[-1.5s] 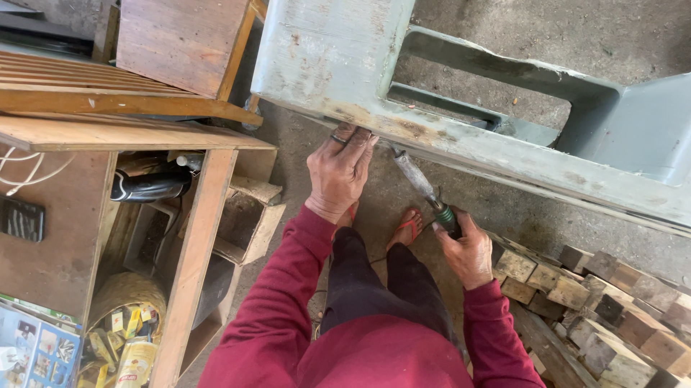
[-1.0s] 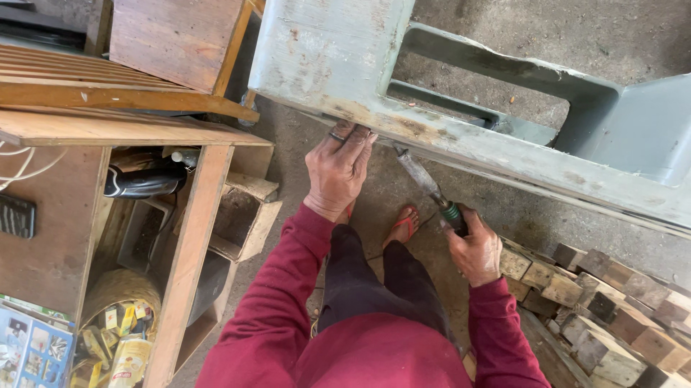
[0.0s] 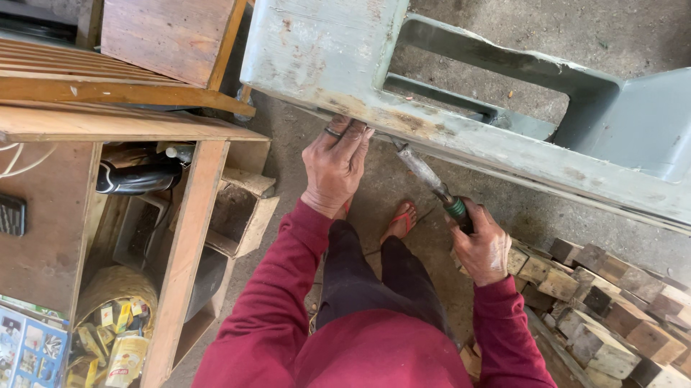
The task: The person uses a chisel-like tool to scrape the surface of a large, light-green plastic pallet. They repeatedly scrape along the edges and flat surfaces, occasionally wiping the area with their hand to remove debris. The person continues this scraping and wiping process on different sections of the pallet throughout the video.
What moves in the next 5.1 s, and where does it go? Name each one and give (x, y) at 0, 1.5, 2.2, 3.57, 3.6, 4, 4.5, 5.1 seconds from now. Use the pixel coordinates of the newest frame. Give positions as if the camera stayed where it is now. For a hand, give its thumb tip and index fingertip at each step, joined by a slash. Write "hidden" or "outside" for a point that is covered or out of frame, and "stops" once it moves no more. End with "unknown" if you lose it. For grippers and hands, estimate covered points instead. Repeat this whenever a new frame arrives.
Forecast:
chisel-like heated tool with green and black handle: (441, 191) (433, 192) (433, 193) (438, 193) (441, 192) (410, 213) (392, 212) (414, 227)
right hand: (450, 219)/(461, 198) (439, 219)/(451, 199) (438, 220)/(451, 199) (435, 221)/(448, 199) (435, 221)/(448, 199) (407, 252)/(413, 227) (387, 248)/(386, 228) (413, 260)/(427, 234)

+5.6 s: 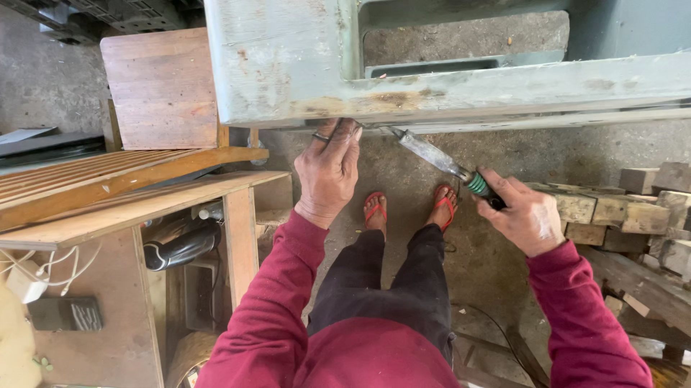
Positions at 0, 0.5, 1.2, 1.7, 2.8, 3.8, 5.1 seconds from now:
chisel-like heated tool with green and black handle: (459, 172) (453, 170) (452, 175) (451, 175) (416, 207) (396, 218) (426, 200)
right hand: (479, 200)/(483, 168) (474, 199)/(479, 161) (470, 203)/(475, 169) (468, 202)/(473, 168) (418, 240)/(422, 212) (402, 270)/(401, 225) (464, 223)/(447, 233)

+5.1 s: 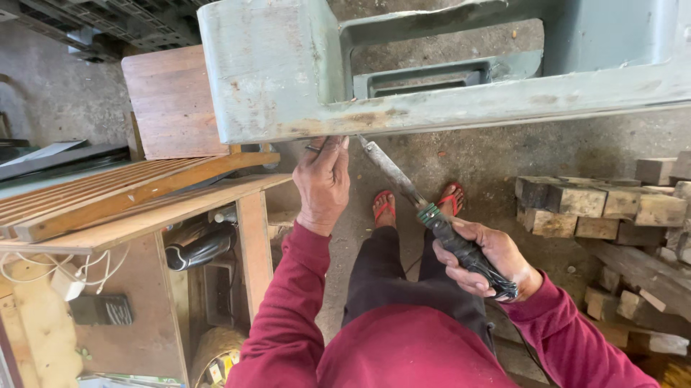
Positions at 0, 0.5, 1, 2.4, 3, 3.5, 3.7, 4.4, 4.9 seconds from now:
chisel-like heated tool with green and black handle: (419, 203) (417, 202) (425, 217) (429, 224) (456, 172) (465, 165) (468, 165) (466, 167) (460, 172)
right hand: (457, 223)/(441, 234) (454, 223)/(425, 223) (435, 266)/(442, 223) (437, 260)/(447, 225) (484, 202)/(481, 164) (497, 196)/(489, 153) (499, 193)/(494, 153) (497, 193)/(492, 155) (492, 197)/(486, 159)

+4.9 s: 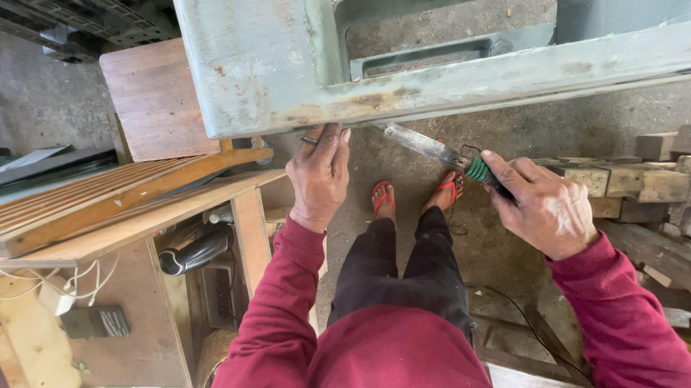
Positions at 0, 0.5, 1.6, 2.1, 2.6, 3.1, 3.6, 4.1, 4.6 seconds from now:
chisel-like heated tool with green and black handle: (460, 162) (437, 203) (408, 219) (493, 239) (597, 224) (618, 224) (593, 210) (612, 202) outside
large light-green plastic pallet: (448, 63) (448, 63) (448, 63) (448, 63) (448, 63) (448, 63) (448, 63) (605, 44) (660, 20)
small gray plastic scrap: hidden hidden (332, 196) (408, 170) (508, 135) (536, 114) (513, 119) (513, 116) (514, 113)
left hand: (344, 133)/(339, 118) (345, 134)/(342, 117) (341, 194)/(329, 172) (395, 136)/(381, 117) (512, 147)/(510, 129) (555, 139)/(550, 126) (517, 152)/(524, 131) (520, 100)/(513, 92) (548, 113)/(552, 100)
right hand: (494, 187)/(487, 147) (445, 251)/(452, 210) (405, 278)/(427, 227) (504, 305)/(511, 248) (608, 289)/(613, 235) (613, 282)/(625, 236) (601, 270)/(600, 221) (634, 261)/(602, 209) outside

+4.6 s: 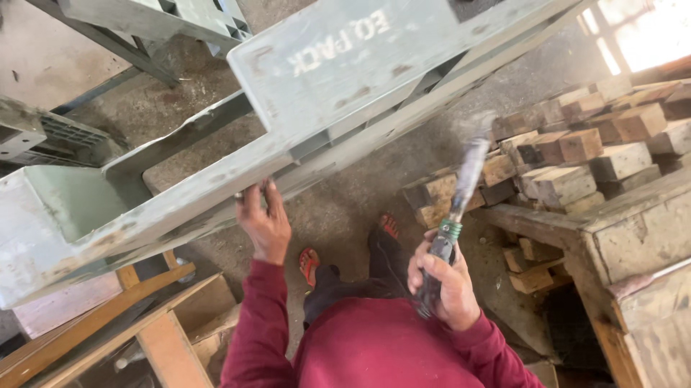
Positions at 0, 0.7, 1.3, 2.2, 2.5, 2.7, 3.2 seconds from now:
chisel-like heated tool with green and black handle: (455, 216) (412, 127) (393, 116) (385, 148) (404, 151) (409, 147) (414, 153)
large light-green plastic pallet: (313, 113) (372, 114) (387, 138) (366, 157) (398, 155) (407, 155) (422, 175)
small gray plastic scrap: (240, 197) (295, 168) (259, 117) (243, 146) (277, 144) (285, 141) (285, 148)
left hand: (269, 188)/(267, 180) (278, 164)/(281, 148) (265, 159)/(267, 136) (259, 181)/(256, 159) (307, 174)/(290, 152) (319, 174)/(300, 149) (303, 141)/(303, 136)
right hand: (428, 262)/(429, 240) (362, 148)/(374, 137) (347, 144)/(358, 131) (341, 186)/(345, 169) (364, 179)/(371, 168) (370, 178)/(377, 164) (372, 180)/(377, 152)

